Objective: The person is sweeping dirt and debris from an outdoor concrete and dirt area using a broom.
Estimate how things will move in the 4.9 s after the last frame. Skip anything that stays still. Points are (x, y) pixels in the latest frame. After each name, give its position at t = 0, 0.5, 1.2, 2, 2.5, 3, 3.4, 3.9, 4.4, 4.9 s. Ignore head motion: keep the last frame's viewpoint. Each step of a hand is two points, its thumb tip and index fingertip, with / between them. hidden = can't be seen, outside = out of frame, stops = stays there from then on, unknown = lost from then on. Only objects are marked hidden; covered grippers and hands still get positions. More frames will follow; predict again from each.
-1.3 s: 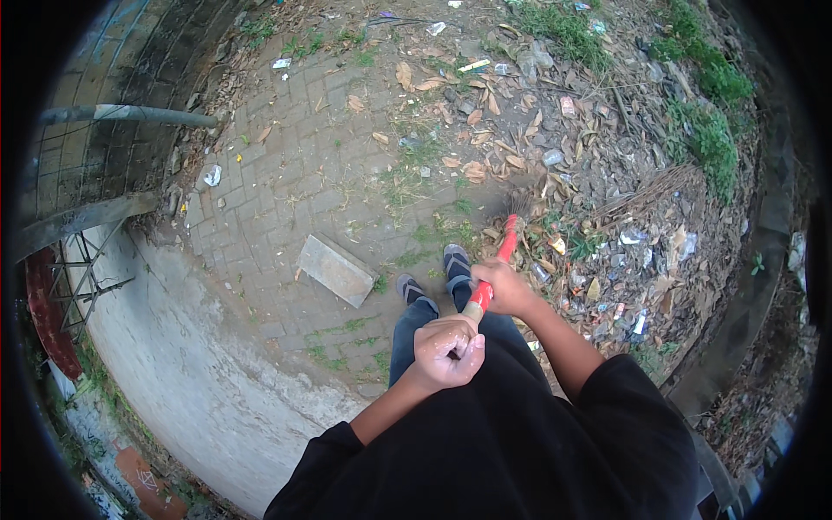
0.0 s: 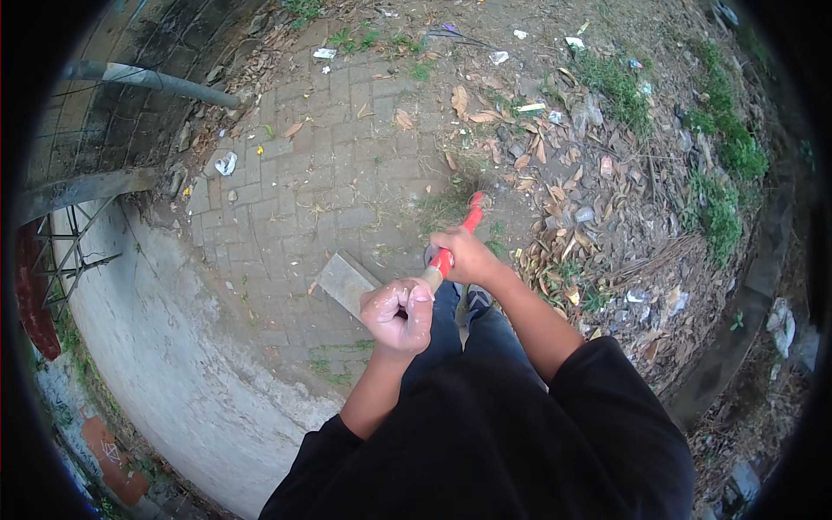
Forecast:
broom with red handle: (458, 239) (455, 231) (500, 221) (587, 193) (613, 209) (591, 187) (565, 138) (588, 160) (517, 66) (453, 12)
left hand: (410, 286)/(404, 313) (388, 245)/(387, 276) (437, 233)/(429, 269) (628, 262)/(604, 287) (646, 250)/(626, 270) (618, 223)/(606, 242) (628, 199)/(609, 226) (578, 138)/(566, 159) (520, 58)/(503, 68) (462, 5)/(450, 23)
right hand: (435, 268)/(432, 253) (439, 252)/(439, 241) (466, 250)/(468, 236) (523, 243)/(532, 227) (554, 247)/(564, 236) (541, 227)/(549, 214) (503, 193)/(512, 178) (539, 190)/(547, 178) (480, 103)/(491, 95) (421, 66)/(433, 59)

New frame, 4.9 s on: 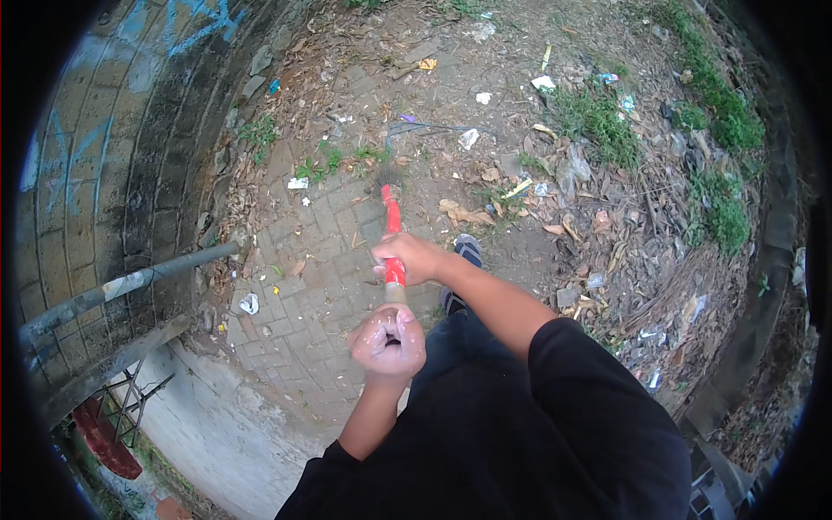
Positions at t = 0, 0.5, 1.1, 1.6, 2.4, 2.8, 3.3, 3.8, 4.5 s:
broom with red handle: (393, 231) (417, 194) (422, 141) (523, 166) (435, 156) (512, 176) (550, 201) (557, 217) (579, 231)
left hand: (397, 307)/(394, 336) (357, 271)/(361, 305) (369, 197)/(361, 239) (523, 166)/(502, 191) (391, 175)/(370, 197) (419, 184)/(410, 196) (566, 240)/(551, 247) (552, 227)/(537, 242) (590, 266)/(567, 279)
right hand: (386, 279)/(394, 265) (396, 266)/(397, 249) (394, 221)/(398, 200) (503, 210)/(515, 203) (420, 210)/(422, 201) (476, 217)/(484, 217) (513, 232)/(524, 232) (515, 234)/(523, 233) (539, 255)/(548, 257)

